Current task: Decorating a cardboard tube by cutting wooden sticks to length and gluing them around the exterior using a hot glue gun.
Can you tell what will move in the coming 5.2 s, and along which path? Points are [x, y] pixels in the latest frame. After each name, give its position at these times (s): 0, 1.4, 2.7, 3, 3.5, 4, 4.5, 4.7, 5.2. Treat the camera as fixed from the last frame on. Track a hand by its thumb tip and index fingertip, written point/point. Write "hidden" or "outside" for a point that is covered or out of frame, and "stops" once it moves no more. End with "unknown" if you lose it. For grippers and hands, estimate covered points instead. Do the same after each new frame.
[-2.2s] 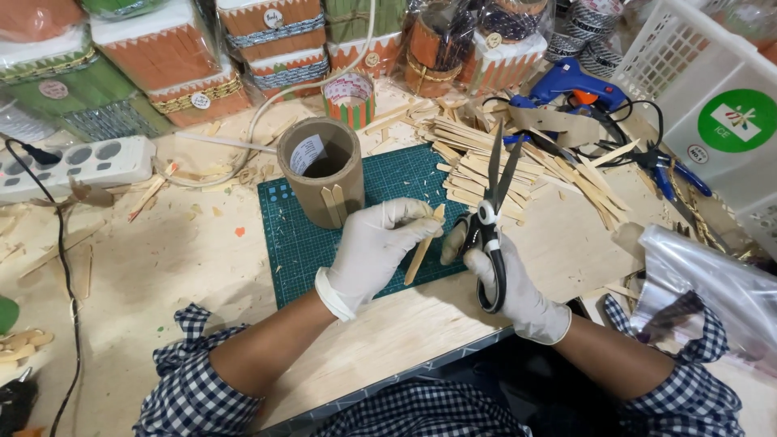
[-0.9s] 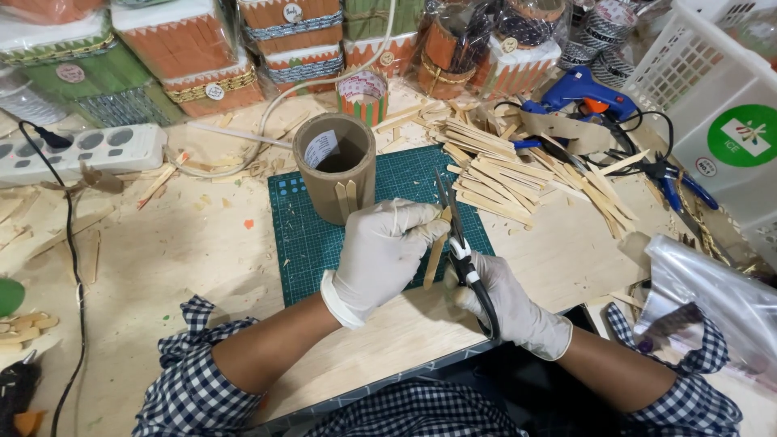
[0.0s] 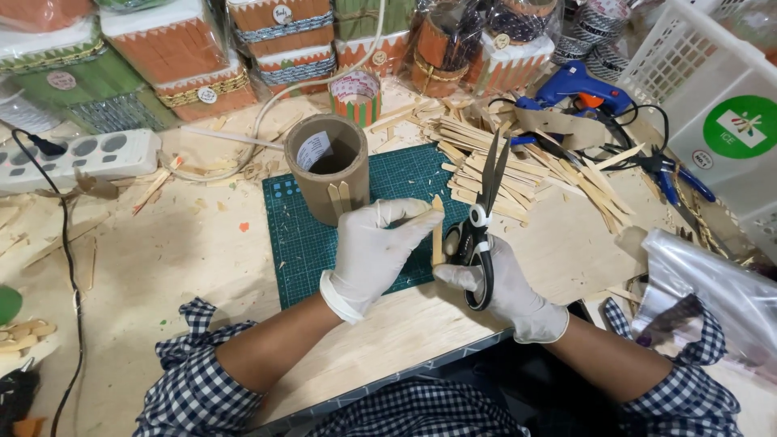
black and white scissors: [480, 218] [445, 214] [531, 141] [522, 155] [486, 171] [497, 157] [467, 204] [456, 209] [457, 231]
flat wooden craft stick: [437, 233] [321, 251] [346, 254] [351, 256] [348, 261] [353, 269] [315, 255] stops
flat wooden craft stick: hidden hidden hidden hidden hidden hidden [435, 254] [407, 233] [407, 246]
left hand: [441, 212]/[432, 207] [293, 242]/[293, 237] [316, 254]/[305, 251] [311, 245]/[293, 248] [310, 250]/[303, 248] [315, 252]/[313, 245] [431, 228]/[429, 221] [411, 210]/[414, 208] [412, 222]/[407, 217]
right hand: [427, 271]/[444, 251] [431, 273]/[446, 237] [504, 193]/[533, 166] [510, 199]/[533, 173] [492, 210]/[507, 187] [494, 198]/[510, 180] [419, 256]/[430, 241] [441, 246]/[444, 237] [426, 284]/[431, 265]

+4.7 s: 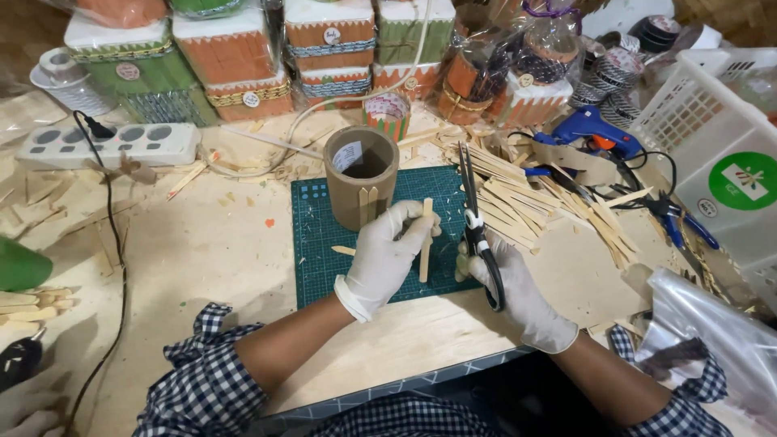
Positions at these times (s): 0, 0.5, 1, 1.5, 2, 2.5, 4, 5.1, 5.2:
black and white scissors: [474, 223] [472, 245] [454, 258] [451, 260] [450, 260] [448, 261] [451, 261] stops
flat wooden craft stick: [426, 240] [426, 252] [432, 260] [434, 265] [434, 264] [433, 265] [434, 267] [421, 225] [423, 223]
left hand: [433, 220]/[435, 218] [433, 230]/[427, 226] [436, 236]/[432, 239] [437, 241]/[433, 241] [436, 241]/[432, 241] [435, 241]/[429, 242] [436, 243]/[432, 244] [415, 223]/[431, 229] [421, 228]/[430, 229]
right hand: [456, 257]/[459, 249] [438, 292]/[444, 276] [439, 300]/[448, 287] [442, 302]/[448, 294] [440, 300]/[448, 298] [445, 301]/[449, 301] [439, 304]/[445, 309] [439, 295]/[444, 295] [440, 295]/[445, 295]

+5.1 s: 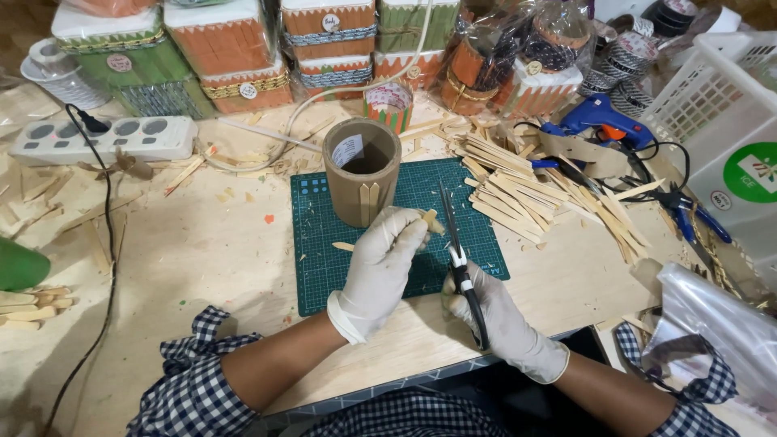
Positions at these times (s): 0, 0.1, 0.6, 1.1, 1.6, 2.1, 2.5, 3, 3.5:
flat wooden craft stick: [425, 226] [427, 224] [431, 268] [433, 267] [434, 270] [418, 242] [431, 248] [432, 270] [432, 274]
left hand: [419, 223]/[435, 230] [425, 229]/[435, 230] [441, 244]/[443, 241] [439, 245]/[441, 239] [440, 245]/[438, 242] [414, 224]/[436, 231] [435, 237]/[433, 247] stops
right hand: [443, 296]/[448, 296] [445, 297]/[449, 296] [455, 316]/[444, 302] [452, 312]/[449, 307] [443, 306]/[452, 310] [466, 299]/[451, 296] [455, 316]/[445, 303] [451, 313]/[448, 303] [450, 311]/[452, 307]

